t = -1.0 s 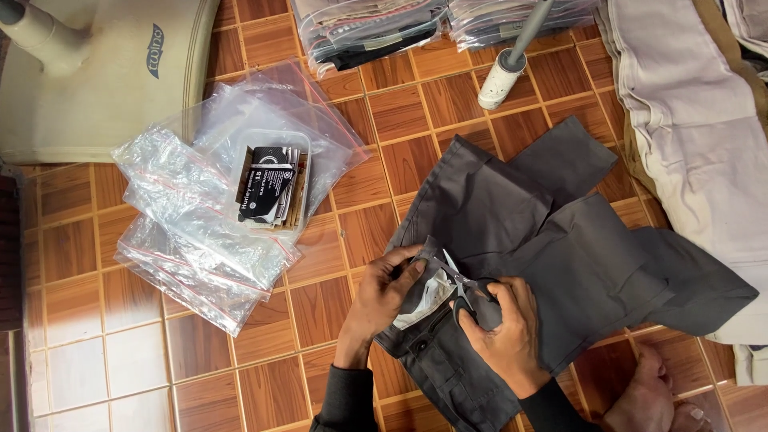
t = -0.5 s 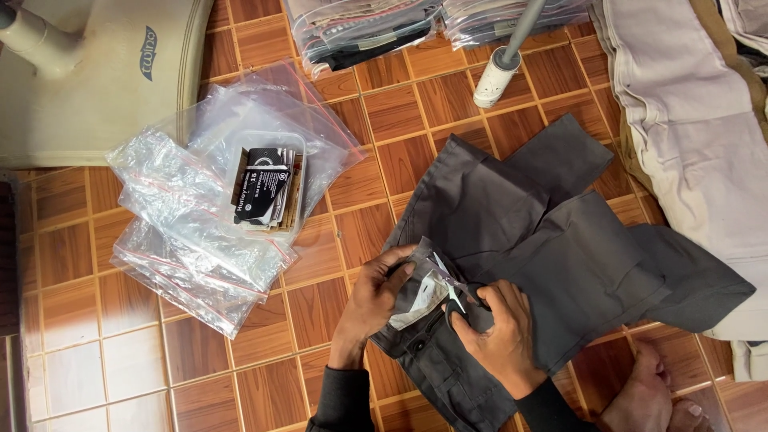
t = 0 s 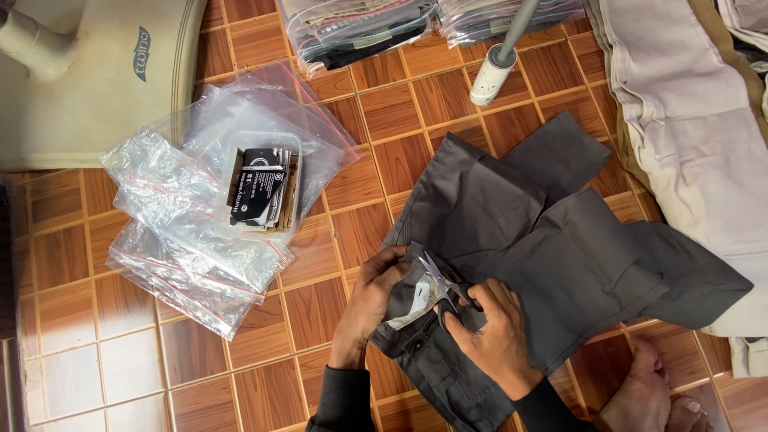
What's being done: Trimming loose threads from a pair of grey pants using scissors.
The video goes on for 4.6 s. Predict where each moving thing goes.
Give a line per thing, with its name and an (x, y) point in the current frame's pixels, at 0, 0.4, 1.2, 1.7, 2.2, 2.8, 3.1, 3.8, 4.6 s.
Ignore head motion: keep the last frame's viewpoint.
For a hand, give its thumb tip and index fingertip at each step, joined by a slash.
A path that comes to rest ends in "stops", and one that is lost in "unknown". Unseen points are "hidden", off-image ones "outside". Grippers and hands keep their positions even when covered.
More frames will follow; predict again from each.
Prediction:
grey pants: (534, 250) (533, 249) (533, 250) (533, 250) (516, 265) (507, 261) (505, 294) (520, 308) (510, 289)
black-handled scissors: (446, 290) (446, 289) (452, 294) (467, 284) (610, 176) (575, 170) stops
left hand: (408, 266)/(423, 258) (408, 255)/(411, 274) (410, 255)/(415, 271) (410, 257)/(417, 273) (407, 241)/(419, 251) (391, 271)/(395, 277) (395, 284)/(387, 277) (389, 289)/(389, 277) (435, 291)/(397, 232)
right hand: (447, 314)/(468, 313) (446, 315)/(466, 313) (448, 315)/(470, 307) (456, 300)/(477, 311) (607, 192)/(615, 193) (418, 293)/(440, 264) (476, 237)/(483, 230) (549, 230)/(562, 224) (515, 214)/(520, 212)

